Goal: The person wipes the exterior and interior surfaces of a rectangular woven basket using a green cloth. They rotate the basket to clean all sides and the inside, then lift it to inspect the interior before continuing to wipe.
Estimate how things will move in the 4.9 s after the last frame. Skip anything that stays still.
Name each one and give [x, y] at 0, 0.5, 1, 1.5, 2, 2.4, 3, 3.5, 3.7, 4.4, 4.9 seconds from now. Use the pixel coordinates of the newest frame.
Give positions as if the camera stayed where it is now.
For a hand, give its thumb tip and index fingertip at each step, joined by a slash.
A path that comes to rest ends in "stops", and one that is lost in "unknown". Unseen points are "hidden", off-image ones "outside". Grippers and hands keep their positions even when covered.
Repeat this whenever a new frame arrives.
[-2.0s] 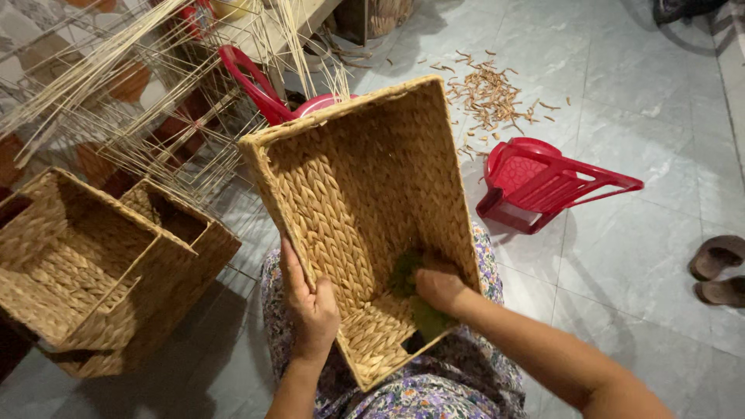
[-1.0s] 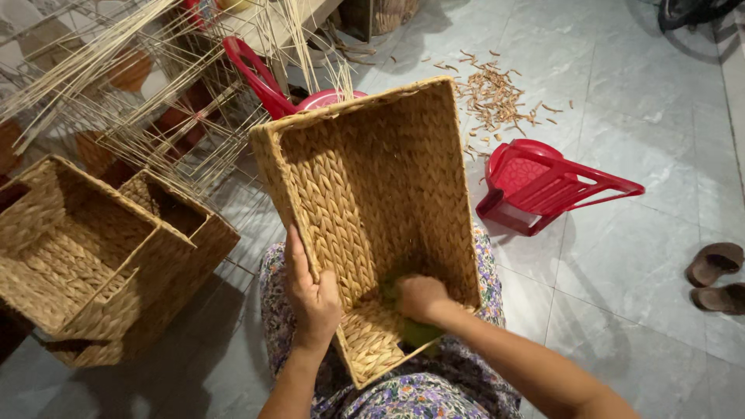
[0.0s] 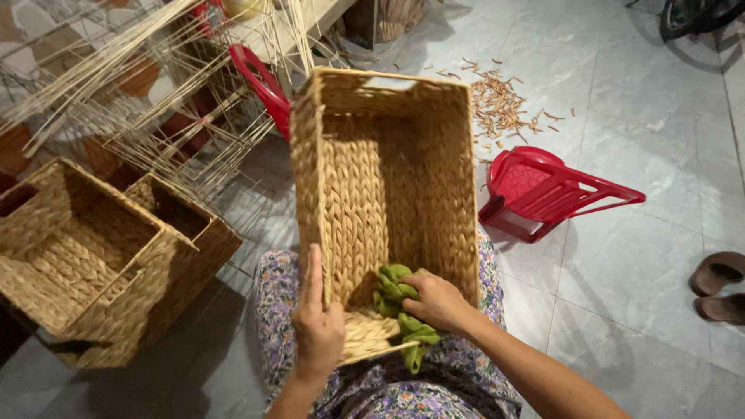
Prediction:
rectangular woven basket: [384, 209] [386, 243] [392, 257] [400, 247] [388, 252] stops
green cloth: [404, 312] [408, 302] [399, 316] [334, 348] [449, 294] [332, 342] [429, 290] [342, 338] [411, 309] [337, 330] [438, 291]
left hand: [329, 294]/[312, 246] [316, 221]/[370, 189] [315, 205]/[333, 173] [296, 272]/[273, 218] [291, 275]/[268, 223] [292, 273]/[268, 221] [290, 273]/[269, 218] [289, 274]/[265, 222] stops
right hand: [407, 302]/[404, 279] [404, 289]/[406, 265] [395, 308]/[397, 284] [319, 331]/[311, 305] [446, 280]/[453, 279] [319, 331]/[311, 311] [424, 288]/[433, 285] [334, 335]/[326, 316] [418, 299]/[412, 291] [322, 325]/[310, 302] [439, 281]/[442, 272]

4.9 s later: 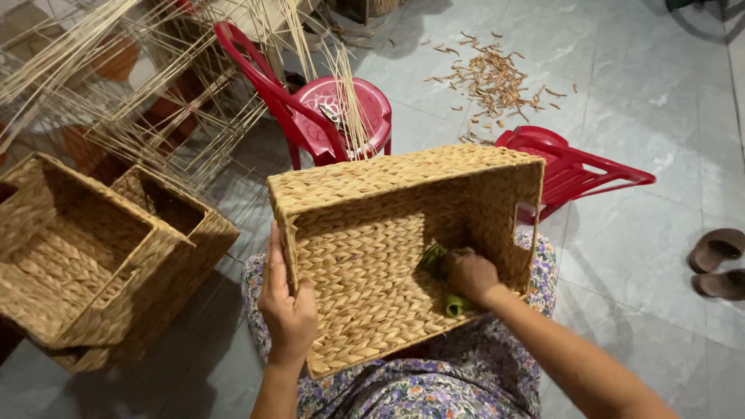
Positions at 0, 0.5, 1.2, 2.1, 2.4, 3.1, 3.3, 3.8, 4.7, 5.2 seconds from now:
rectangular woven basket: [402, 250] [398, 241] [401, 245] [395, 247] [391, 247] [372, 223] [359, 229] [361, 222] [383, 213] [390, 226]
green cloth: [445, 282] [352, 323] [359, 325] [382, 304] [397, 295] [397, 342] [400, 344] [388, 343] [383, 331] [422, 303]
left hand: [297, 278]/[269, 228] [292, 275]/[264, 225] [293, 277]/[268, 224] [296, 281]/[271, 230] [283, 294]/[266, 247] [297, 107]/[343, 86] [282, 140]/[284, 109] [300, 260]/[251, 208] [314, 251]/[278, 199] [315, 251]/[278, 205]
right hand: [445, 271]/[449, 262] [348, 324]/[338, 304] [345, 313]/[338, 297] [374, 296]/[379, 281] [402, 287]/[405, 273] [389, 332]/[381, 310] [393, 333]/[385, 312] [381, 337]/[374, 314] [374, 310]/[375, 302] [433, 290]/[433, 279]

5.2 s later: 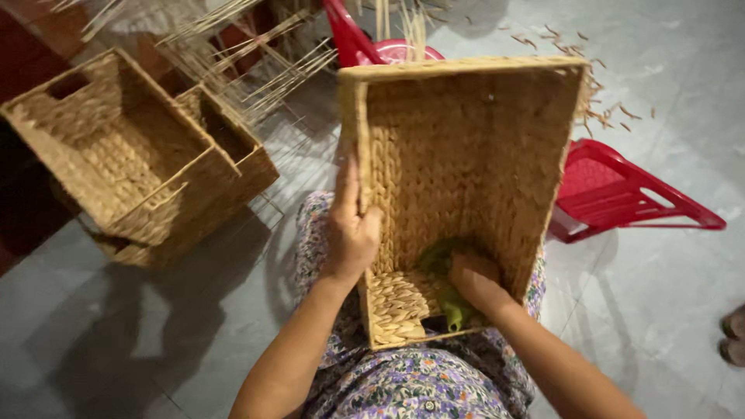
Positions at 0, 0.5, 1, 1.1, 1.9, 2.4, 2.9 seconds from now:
rectangular woven basket: [454, 196] [448, 196] [440, 184] [429, 178] [444, 174] [443, 195] [389, 190]
green cloth: [446, 285] [406, 302] [449, 290] [465, 280] [506, 290] [509, 308] [504, 266]
left hand: [370, 203]/[350, 146] [363, 201]/[344, 148] [356, 193]/[338, 139] [353, 189]/[334, 136] [377, 238]/[338, 200] [375, 149]/[336, 72] [273, 162]/[276, 176]
right hand: [461, 276]/[462, 265] [402, 293]/[403, 272] [459, 275]/[453, 254] [483, 274]/[476, 252] [506, 260]/[509, 234] [509, 274]/[516, 257] [491, 248]/[498, 219]

